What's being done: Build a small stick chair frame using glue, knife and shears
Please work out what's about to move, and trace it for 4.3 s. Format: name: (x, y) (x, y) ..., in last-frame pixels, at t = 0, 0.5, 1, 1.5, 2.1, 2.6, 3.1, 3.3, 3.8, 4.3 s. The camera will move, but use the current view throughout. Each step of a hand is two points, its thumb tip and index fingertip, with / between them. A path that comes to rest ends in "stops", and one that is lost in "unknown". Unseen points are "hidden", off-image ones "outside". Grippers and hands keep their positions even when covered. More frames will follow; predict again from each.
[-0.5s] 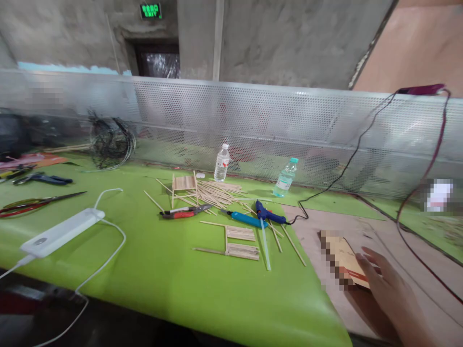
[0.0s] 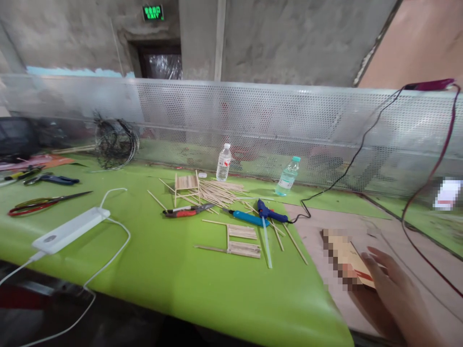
blue utility knife: (247, 219) (247, 219) (247, 219) (247, 219) (246, 218) (247, 218) (244, 214) (238, 211) (240, 209) (256, 211)
right hand: (366, 252)/(364, 251) (361, 250)/(363, 251) (268, 218)/(263, 208) (253, 224)/(247, 213) (277, 210)/(276, 198) (271, 214)/(269, 201) (263, 219)/(257, 207) (267, 226)/(254, 212) (258, 211)/(260, 200) (271, 204)/(267, 201)

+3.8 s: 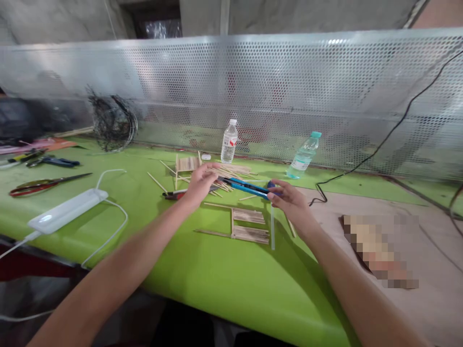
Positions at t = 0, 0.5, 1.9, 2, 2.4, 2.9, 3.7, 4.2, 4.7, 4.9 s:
phone with tan case: (373, 249) (373, 249) (355, 232) (358, 233) (364, 239) (372, 248) stops
blue utility knife: (246, 187) (267, 191) (226, 168) (226, 170) (244, 167) (263, 183) (289, 191) (277, 193) (298, 194) (302, 195)
left hand: (218, 174)/(220, 168) (239, 190)/(242, 182) (246, 199)/(243, 201) (246, 200)/(242, 201) (246, 201)/(248, 203) (243, 198)/(243, 204) (246, 211)/(245, 214) (236, 185)/(236, 192) (244, 226)/(255, 227) (246, 222)/(247, 227)
right hand: (267, 193)/(269, 182) (284, 185)/(278, 182) (344, 231)/(374, 219) (348, 231)/(369, 217) (307, 211)/(316, 194) (271, 189)/(267, 193) (291, 185)/(293, 189) (278, 186)/(277, 190) (296, 184)/(302, 190) (299, 185)/(300, 190)

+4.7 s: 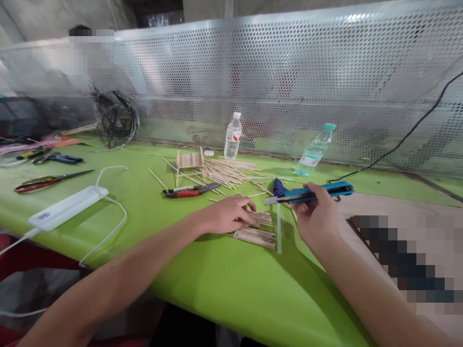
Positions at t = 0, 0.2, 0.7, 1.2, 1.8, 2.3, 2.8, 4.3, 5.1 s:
flat stick chair frame with two long legs: (252, 229) (253, 228) (249, 224) (251, 225) (251, 225) (250, 218) stops
left hand: (248, 227)/(260, 228) (250, 223)/(252, 228) (238, 217)/(246, 219) (247, 205)/(248, 211) (236, 213)/(246, 222) (239, 221)/(239, 223) (246, 216)/(244, 217) (240, 228)/(239, 232) (234, 225)/(233, 227)
right hand: (308, 182)/(314, 189) (310, 183)/(312, 189) (319, 179)/(310, 181) (316, 179)/(308, 181) (316, 179)/(308, 182) (314, 179)/(307, 182) (308, 186)/(311, 190) stops

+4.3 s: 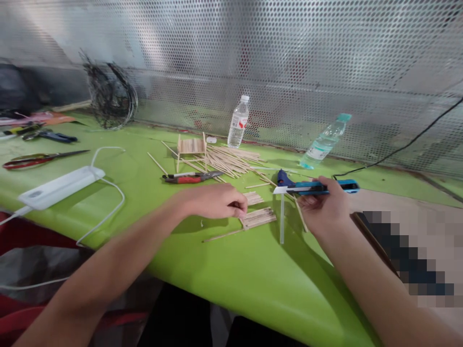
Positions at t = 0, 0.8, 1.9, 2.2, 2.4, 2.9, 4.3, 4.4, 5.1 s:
blue utility knife: (320, 188) (320, 188) (319, 188) (320, 188) (321, 188) (308, 185) (313, 182) (313, 183) (295, 183)
flat stick chair frame with two long legs: (252, 211) (253, 208) (254, 207) (254, 207) (255, 208) (254, 207) (255, 188) (256, 185) (244, 171)
left hand: (243, 217)/(241, 221) (237, 213)/(236, 215) (246, 211)/(240, 215) (237, 217)/(243, 216) (239, 219)/(245, 219) (246, 204)/(250, 197) (247, 164)/(250, 173) (246, 161)/(248, 170) (228, 150)/(232, 161)
right hand: (316, 178)/(322, 182) (314, 178)/(319, 182) (316, 178)/(321, 182) (315, 178)/(320, 182) (315, 178)/(320, 182) (301, 177)/(308, 182) (304, 174)/(306, 174) (297, 176)/(302, 176) (282, 179)/(284, 177)

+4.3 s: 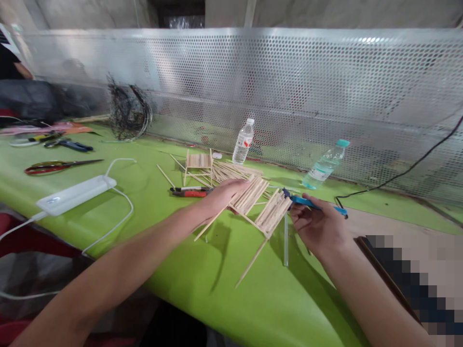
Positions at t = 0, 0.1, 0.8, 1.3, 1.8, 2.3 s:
blue utility knife: (315, 204) (315, 205) (298, 204) (290, 205) (287, 203) (302, 203)
flat stick chair frame with two long legs: (259, 206) (260, 204) (248, 190) (249, 194) (246, 190) (247, 176)
left hand: (252, 183)/(255, 191) (251, 181)/(253, 189) (234, 169)/(238, 179) (239, 172)/(238, 184) (236, 173)/(244, 180) (241, 176)/(240, 174)
right hand: (306, 196)/(308, 196) (300, 197)/(305, 197) (286, 200)/(287, 197) (275, 204)/(276, 196) (276, 203)/(279, 194) (311, 189)/(302, 197)

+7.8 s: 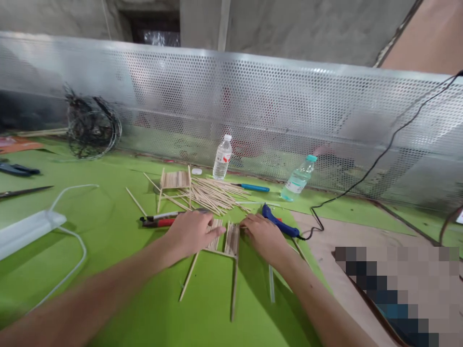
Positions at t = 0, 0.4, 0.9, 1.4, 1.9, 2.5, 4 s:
flat stick chair frame with two long legs: (223, 239) (222, 248) (218, 261) (219, 262) (217, 262) (221, 261) (221, 259)
short wooden stick: hidden (238, 230) (221, 254) (214, 253) (213, 251) hidden hidden
left hand: (224, 228)/(213, 231) (215, 247)/(214, 221) (208, 245)/(217, 240) (205, 242)/(217, 238) (206, 245)/(217, 238) (213, 247)/(218, 238) (213, 252)/(218, 237)
right hand: (245, 231)/(243, 228) (253, 230)/(243, 231) (235, 249)/(224, 255) (226, 248)/(218, 254) (225, 250)/(217, 255) (259, 216)/(249, 212) unknown

